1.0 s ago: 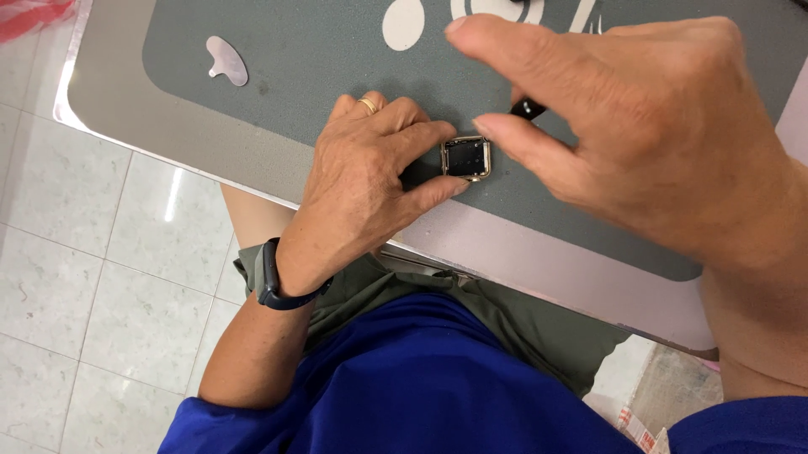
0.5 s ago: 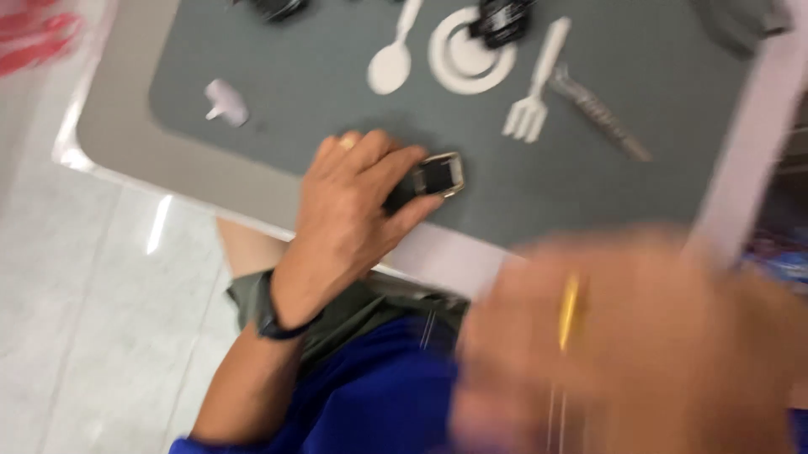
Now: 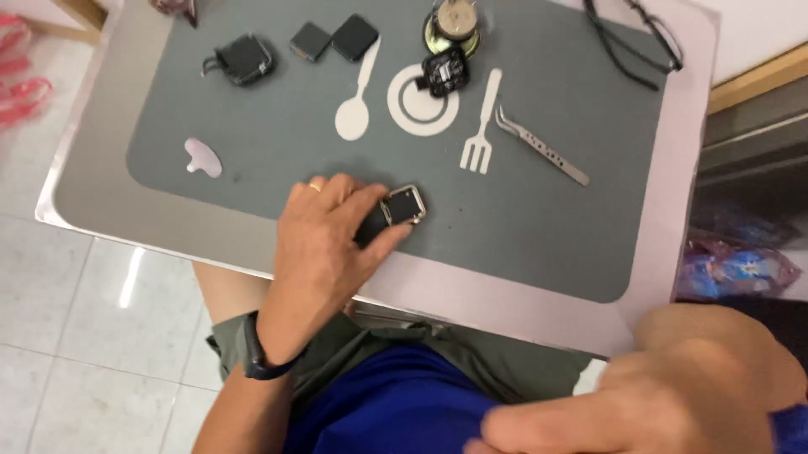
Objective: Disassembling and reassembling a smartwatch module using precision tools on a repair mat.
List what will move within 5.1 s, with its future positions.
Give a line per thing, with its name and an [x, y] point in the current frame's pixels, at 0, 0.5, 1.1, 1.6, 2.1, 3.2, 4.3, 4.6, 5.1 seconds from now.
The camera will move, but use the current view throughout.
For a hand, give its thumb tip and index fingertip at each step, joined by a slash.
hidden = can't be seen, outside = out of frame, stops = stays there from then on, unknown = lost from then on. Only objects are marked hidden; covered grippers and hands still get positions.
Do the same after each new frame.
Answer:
black precision screwdriver: [574, 53] outside [574, 13] [578, 15] [553, 38] [447, 153] [455, 165] [455, 176] [444, 191]
left hand: [408, 223]/[383, 192] [423, 237]/[400, 203] [422, 238]/[401, 208] [423, 241]/[404, 210] [431, 246]/[407, 204] [362, 202]/[364, 198] [371, 207]/[369, 204] stops
right hand: [758, 79]/[784, 133] outside outside outside [564, 0]/outside [436, 122]/[443, 107] [438, 136]/[451, 115] [440, 150]/[450, 129] [423, 186]/[431, 144]

